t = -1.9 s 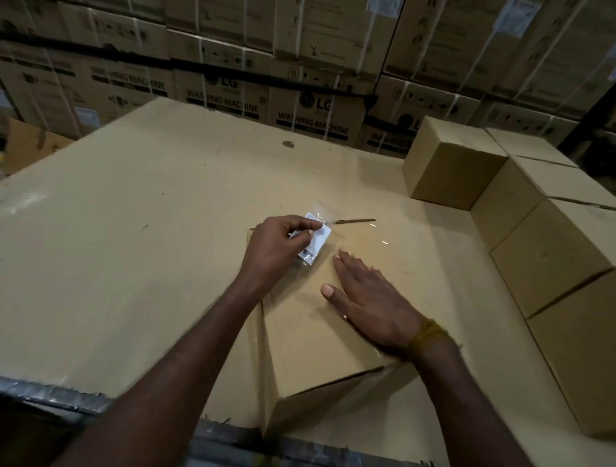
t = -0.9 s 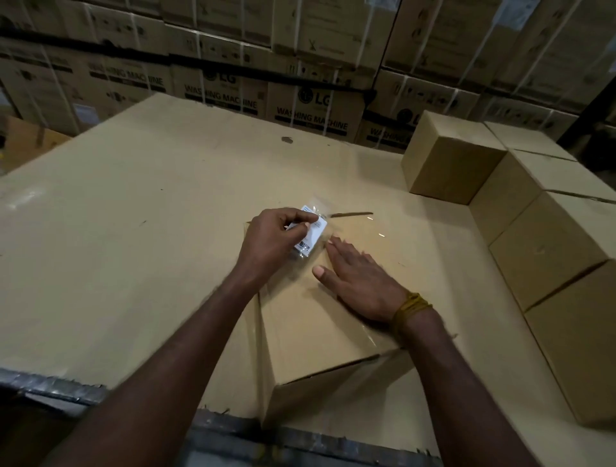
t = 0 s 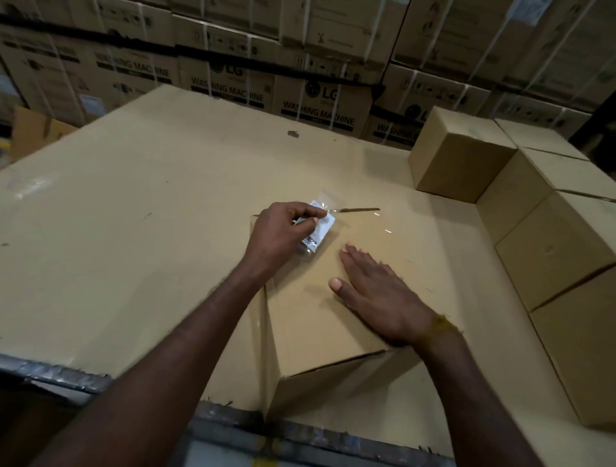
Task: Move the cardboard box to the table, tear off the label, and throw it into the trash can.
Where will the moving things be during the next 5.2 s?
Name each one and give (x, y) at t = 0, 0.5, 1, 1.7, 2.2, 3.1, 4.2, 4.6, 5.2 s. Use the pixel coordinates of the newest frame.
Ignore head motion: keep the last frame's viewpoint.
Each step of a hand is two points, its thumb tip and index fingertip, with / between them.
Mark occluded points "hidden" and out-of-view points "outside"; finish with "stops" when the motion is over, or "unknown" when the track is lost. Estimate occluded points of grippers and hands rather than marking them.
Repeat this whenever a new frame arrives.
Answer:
plain taped cardboard box: (339, 310) (339, 310) (339, 310) (339, 310) (344, 312) (414, 282) (489, 195) (488, 187) (481, 188)
white and blue barcode label with tape: (318, 226) (319, 225) (319, 225) (318, 228) (315, 221) (394, 278) (468, 183) (469, 172) (450, 225)
left hand: (308, 221)/(324, 212) (306, 221)/(323, 211) (306, 221)/(323, 210) (309, 221)/(325, 213) (306, 217)/(322, 210) (415, 266)/(431, 261) (504, 171)/(512, 170) (498, 163)/(504, 160) (488, 221)/(497, 212)
right hand: (332, 281)/(340, 247) (336, 290)/(343, 253) (346, 284)/(347, 253) (366, 245)/(375, 223) (388, 251)/(399, 238) (454, 319)/(467, 276) (509, 191)/(525, 182) (508, 182)/(523, 172) (498, 223)/(497, 223)

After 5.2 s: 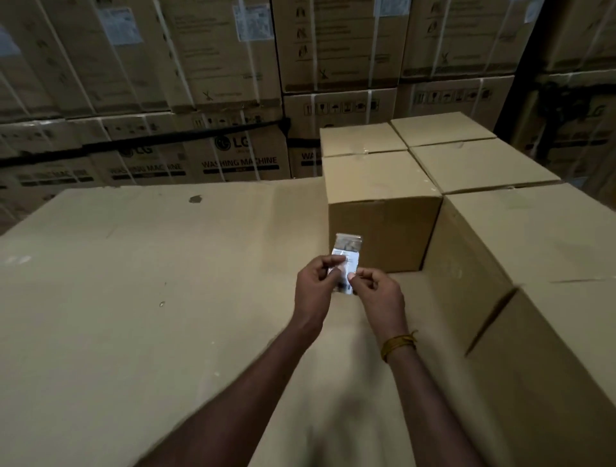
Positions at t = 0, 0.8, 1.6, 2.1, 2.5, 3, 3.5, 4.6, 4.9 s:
white and blue barcode label with tape: (345, 268) outside outside outside outside outside hidden hidden hidden
left hand: (339, 276)/(345, 262) outside outside outside outside outside outside outside outside
right hand: (350, 275)/(351, 275) outside outside outside outside outside outside outside outside

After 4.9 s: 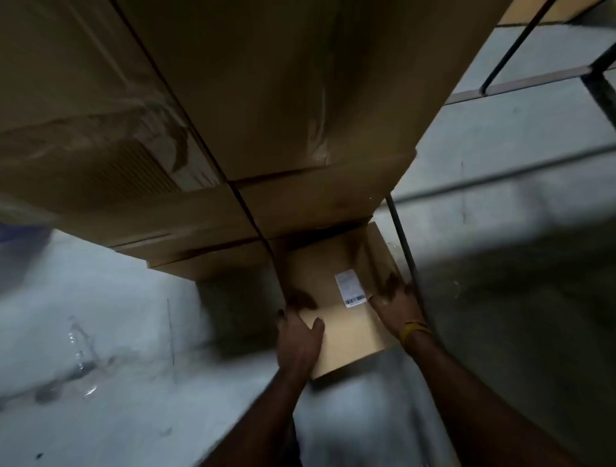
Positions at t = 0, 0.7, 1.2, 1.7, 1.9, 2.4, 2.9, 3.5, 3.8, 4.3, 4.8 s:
plain brown cardboard carton: (339, 297) outside hidden hidden hidden hidden hidden hidden hidden hidden hidden
white barcode label with clear tape: (350, 288) (284, 403) hidden hidden hidden hidden hidden hidden hidden hidden hidden
left hand: (322, 321)/(303, 308) outside unknown
right hand: (367, 297)/(389, 280) outside/(434, 398) unknown

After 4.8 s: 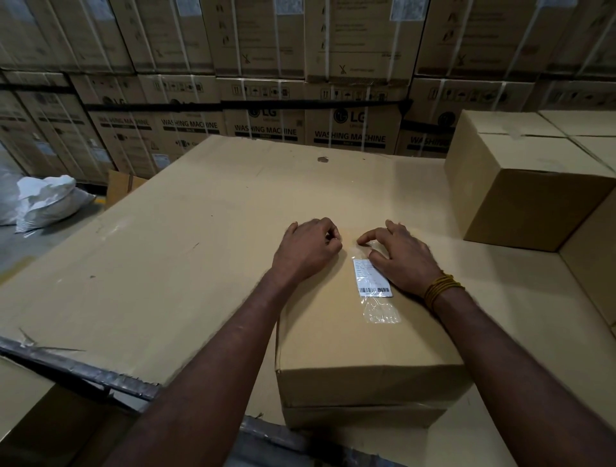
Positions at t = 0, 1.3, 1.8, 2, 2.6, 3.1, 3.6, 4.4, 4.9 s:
right hand: (372, 250)/(360, 237) (371, 251)/(369, 238) (371, 251)/(372, 245) (372, 251)/(372, 247) (370, 250)/(365, 242) (370, 251)/(363, 238) (372, 251)/(356, 238) (369, 251)/(368, 241) (367, 253)/(372, 249)

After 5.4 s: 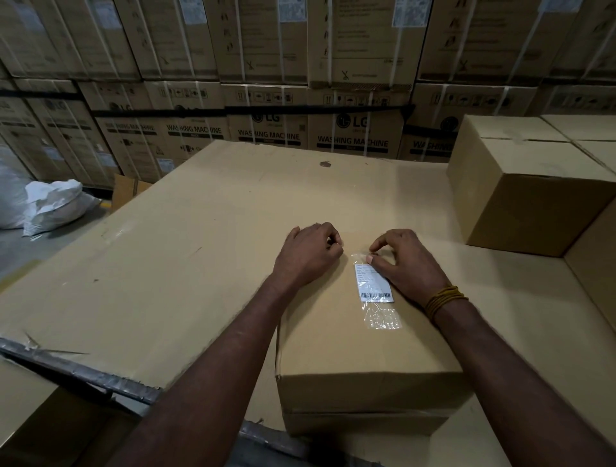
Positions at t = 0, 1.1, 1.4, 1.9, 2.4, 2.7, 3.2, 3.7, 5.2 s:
white barcode label with clear tape: (373, 283) (373, 282) (373, 282) (374, 276) (380, 275) (379, 275) (382, 273) (383, 271) (471, 372)
left hand: (335, 243)/(338, 243) (335, 242)/(337, 243) (335, 242)/(337, 243) (334, 240)/(340, 243) (376, 270)/(371, 269) (372, 269)/(369, 270) (374, 268)/(373, 268) (375, 268)/(375, 266) (461, 377)/(465, 369)
right hand: (369, 258)/(373, 249) (372, 248)/(369, 247) (374, 246)/(371, 244) (378, 231)/(377, 233) (385, 222)/(391, 200) (385, 241)/(382, 234) (386, 271)/(382, 278) (384, 269)/(382, 274) (487, 391)/(470, 383)

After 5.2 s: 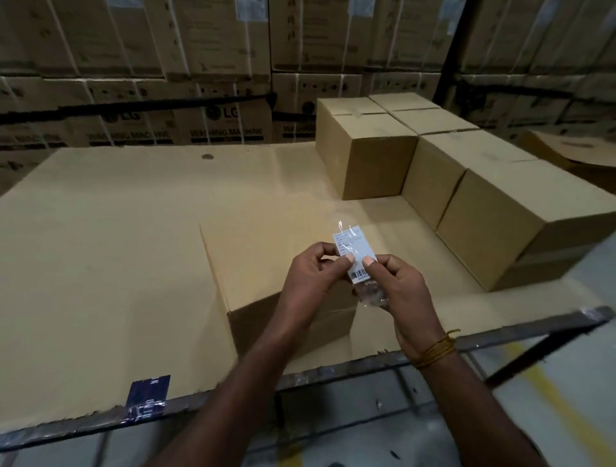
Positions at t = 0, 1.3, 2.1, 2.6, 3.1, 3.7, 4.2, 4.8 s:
white barcode label with clear tape: (355, 254) (566, 348) (489, 297) (446, 294) (371, 250) (274, 228) (252, 228) (249, 225)
left hand: (349, 255)/(351, 253) (564, 349)/(566, 351) (484, 295)/(486, 299) (441, 292)/(446, 296) (365, 246)/(370, 242) (267, 226)/(273, 226) (246, 222)/(252, 228) (242, 220)/(247, 226)
right hand: (365, 260)/(357, 262) (572, 360)/(571, 356) (495, 303)/(495, 300) (452, 301)/(448, 300) (377, 258)/(372, 255) (315, 233)/(314, 237) (276, 239)/(272, 222) (278, 262)/(273, 238)

